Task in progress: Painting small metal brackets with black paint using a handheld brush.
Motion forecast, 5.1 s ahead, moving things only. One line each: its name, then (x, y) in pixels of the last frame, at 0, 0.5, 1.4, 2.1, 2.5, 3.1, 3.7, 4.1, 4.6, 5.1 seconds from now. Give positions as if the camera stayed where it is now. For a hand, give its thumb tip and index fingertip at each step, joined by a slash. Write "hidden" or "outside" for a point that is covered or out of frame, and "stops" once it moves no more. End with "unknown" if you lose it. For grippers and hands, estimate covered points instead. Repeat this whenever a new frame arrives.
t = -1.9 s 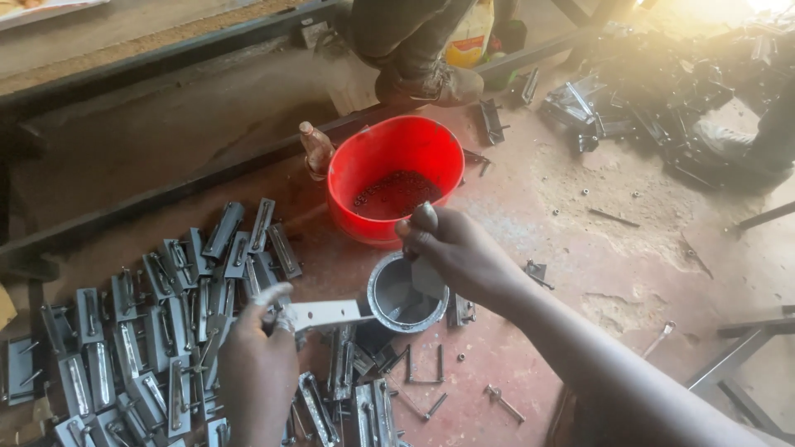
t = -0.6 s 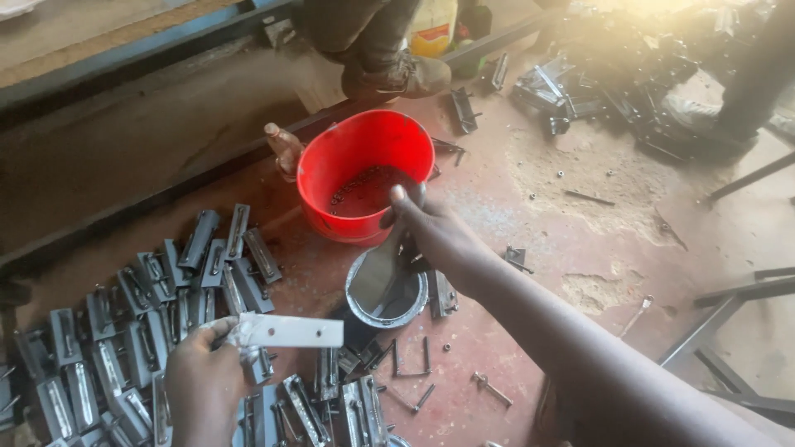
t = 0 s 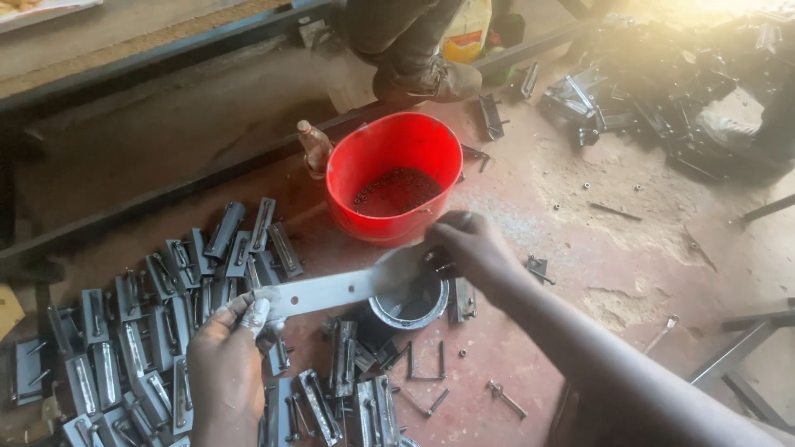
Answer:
paintbrush: (416, 256) (404, 244) (478, 377) (478, 360) (477, 340) (427, 308) (417, 323) (413, 311) (424, 337) (436, 364)
metal angle bracket with holes: (317, 296) (402, 336) (328, 305) (322, 310) (337, 322) (353, 327) (356, 332) (365, 325) (386, 348) (408, 382)
square metal U-bolt: (426, 377) (426, 377) (426, 377) (429, 348) (410, 301) (397, 318) (390, 333) (378, 328) (389, 318) hidden
left hand: (264, 305)/(264, 294) (351, 326)/(373, 306) (293, 297)/(298, 287) (275, 294)/(280, 286) (280, 311)/(286, 298) (298, 320)/(304, 301) (309, 317)/(313, 301) (320, 312)/(321, 298) (367, 340)/(389, 351) (412, 382)/(431, 387)
right hand: (428, 228)/(419, 240) (404, 208)/(406, 224) (432, 380)/(435, 377) (464, 373)/(454, 356) (429, 308)/(413, 298) (413, 329)/(394, 304) (394, 334)/(389, 330) (390, 339)/(395, 313) (427, 292)/(413, 290) (434, 340)/(429, 348)

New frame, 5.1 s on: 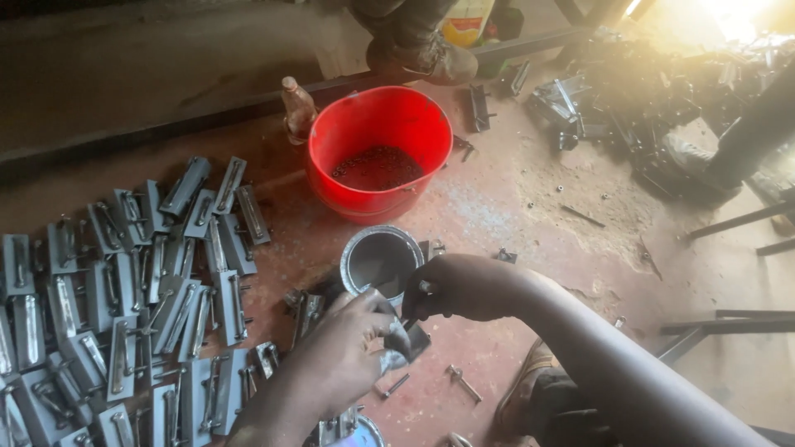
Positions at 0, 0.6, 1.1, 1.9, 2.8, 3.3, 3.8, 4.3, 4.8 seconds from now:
paintbrush: (416, 333) (401, 349) (446, 244) (389, 265) (384, 262) (398, 237) (396, 215) (402, 202) (402, 237)
metal angle bracket with holes: (388, 348) (369, 307) (320, 282) (281, 274) (266, 270) (266, 249) (318, 285) (316, 286) (311, 272)
square metal U-bolt: hidden hidden hidden (287, 262) (269, 254) (300, 277) (327, 296) (326, 301) (321, 288)
left hand: (391, 348)/(411, 355) (404, 333)/(362, 264) (346, 294)/(289, 250) (287, 288)/(216, 261) (283, 266)/(194, 251) (234, 274)/(223, 274) (285, 260)/(289, 269) (288, 278)/(294, 283) (294, 262)/(302, 268)
right hand: (417, 309)/(410, 317) (399, 322)/(378, 331) (437, 205)/(426, 224) (384, 256)/(399, 249) (393, 269)/(390, 258) (406, 216)/(408, 223) (418, 190)/(435, 201) (415, 176)/(425, 188) (405, 191)/(427, 207)

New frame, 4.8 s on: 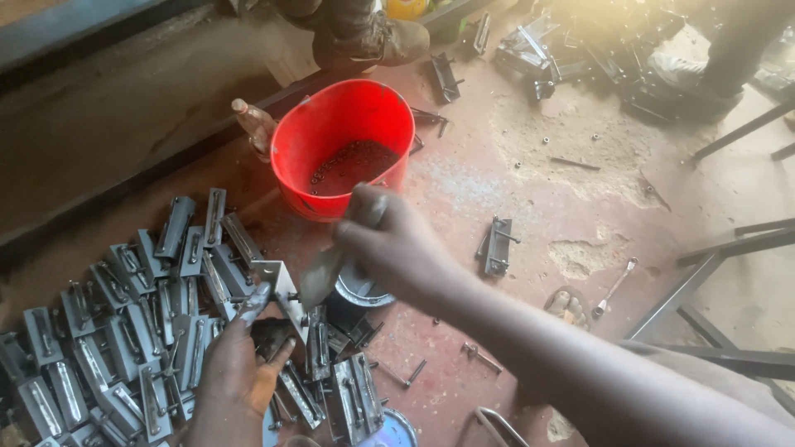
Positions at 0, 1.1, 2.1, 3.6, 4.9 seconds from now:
paintbrush: (338, 255) (328, 227) (312, 265) (449, 382) (443, 284)
metal angle bracket with holes: (283, 296) (269, 285) (257, 310) (291, 305) (309, 261)
square metal U-bolt: (298, 308) (290, 294) hidden (245, 284) (270, 272)
square metal U-bolt: (393, 375) (393, 375) (393, 375) hidden (375, 210)
left hand: (263, 290)/(274, 294) (254, 283)/(266, 292) (259, 314)/(194, 320) (304, 334)/(241, 271) (309, 328)/(243, 243)
right hand: (332, 207)/(356, 219) (322, 220)/(350, 229) (320, 259)/(328, 252) (392, 373)/(403, 364) (376, 217)/(372, 236)

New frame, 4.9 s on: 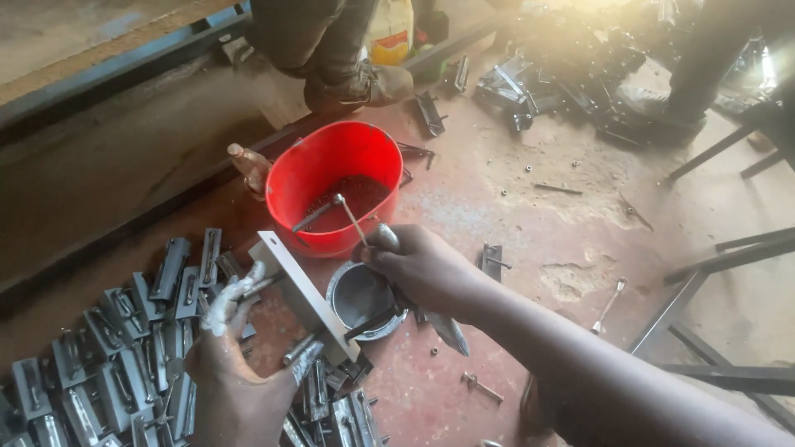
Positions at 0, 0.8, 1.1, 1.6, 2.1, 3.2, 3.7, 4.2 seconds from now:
paintbrush: (432, 313) (415, 317) (405, 351) (419, 346) (440, 325) (408, 250) (358, 263) (348, 275)
metal angle bracket with holes: (304, 298) (306, 311) (301, 304) (318, 304) (323, 288) (318, 335) (275, 323) (267, 322)
square metal U-bolt: (267, 310) (263, 309) (261, 308) hidden hidden hidden (252, 326) (243, 326)
square metal U-bolt: (365, 246) (345, 262) (329, 273) (329, 291) (327, 284) (315, 321) (265, 336) (257, 333)
left hand: (306, 364)/(242, 284) (306, 368)/(247, 292) (292, 375)/(247, 288) (309, 373)/(259, 287) (317, 366)/(257, 296) (320, 358)/(309, 358) (267, 345)/(280, 321) (255, 343)/(270, 323)
right hand: (366, 253)/(363, 270) (344, 272)/(338, 284) (330, 290)/(336, 283) (330, 288)/(338, 295) (347, 316)/(344, 299) (389, 200)/(376, 219) (375, 219)/(364, 246) (366, 226)/(356, 257)

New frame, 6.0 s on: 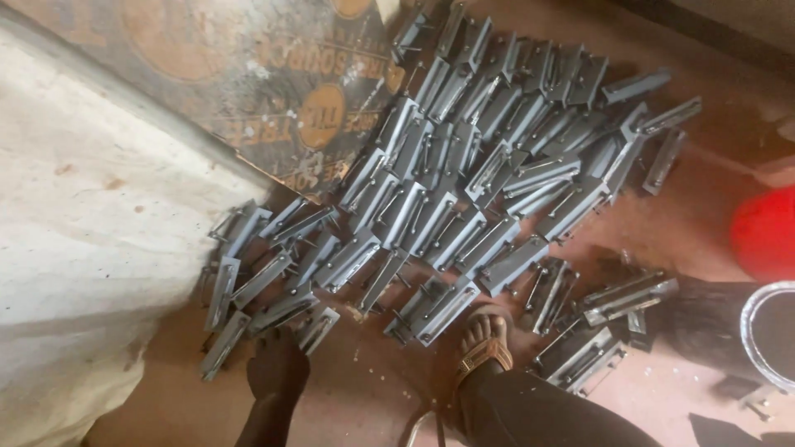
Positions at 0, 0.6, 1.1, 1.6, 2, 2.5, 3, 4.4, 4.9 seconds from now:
paintbrush: hidden hidden outside outside (646, 442) outside outside outside outside
metal angle bracket with holes: (584, 363) (584, 363) (585, 352) (584, 357) (633, 378) outside outside outside outside
square metal U-bolt: hidden hidden hidden hidden (615, 383) outside outside outside outside
square metal U-bolt: hidden hidden hidden hidden (541, 357) (750, 330) (780, 288) (705, 351) (649, 411)
left hand: (289, 350)/(287, 337) (506, 322)/(497, 312) (561, 369)/(550, 342) (565, 375)/(566, 378) (621, 367)/(575, 312) outside outside outside outside
right hand: (763, 373)/(751, 350) (644, 401)/(637, 401) (571, 380)/(574, 379) (563, 380)/(562, 379) (636, 374)/(631, 374) outside outside outside outside

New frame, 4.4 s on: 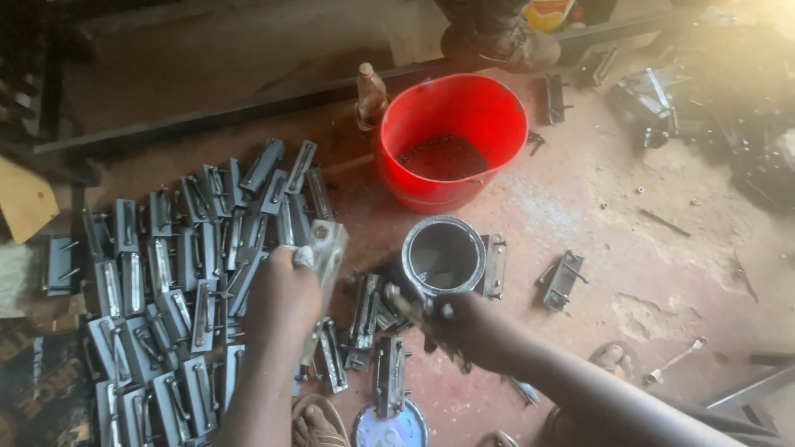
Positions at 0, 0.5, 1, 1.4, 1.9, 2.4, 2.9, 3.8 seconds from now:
paintbrush: (519, 386) (515, 330) (507, 298) (474, 251) (429, 253) (451, 242) (518, 222) (486, 201)
metal angle bracket with holes: (322, 273) (382, 319) (422, 229) (369, 243) (337, 229) (351, 221) (415, 226) (438, 210)
square metal U-bolt: (429, 329) (438, 385) stops
square metal U-bolt: (407, 308) (431, 367) stops
left hand: (300, 260)/(309, 270) (385, 290)/(393, 308) (364, 230)/(379, 235) (325, 245)/(329, 229) (328, 235)/(331, 227) (335, 240)/(337, 223) (374, 245)/(378, 227) (397, 239)/(404, 231)
right hand: (426, 325)/(428, 343) (430, 290)/(422, 247) (474, 219)/(474, 228) (482, 210)/(477, 244) (429, 260)/(427, 253) (459, 240)/(452, 235) (570, 203)/(548, 217) (526, 185)/(511, 196)

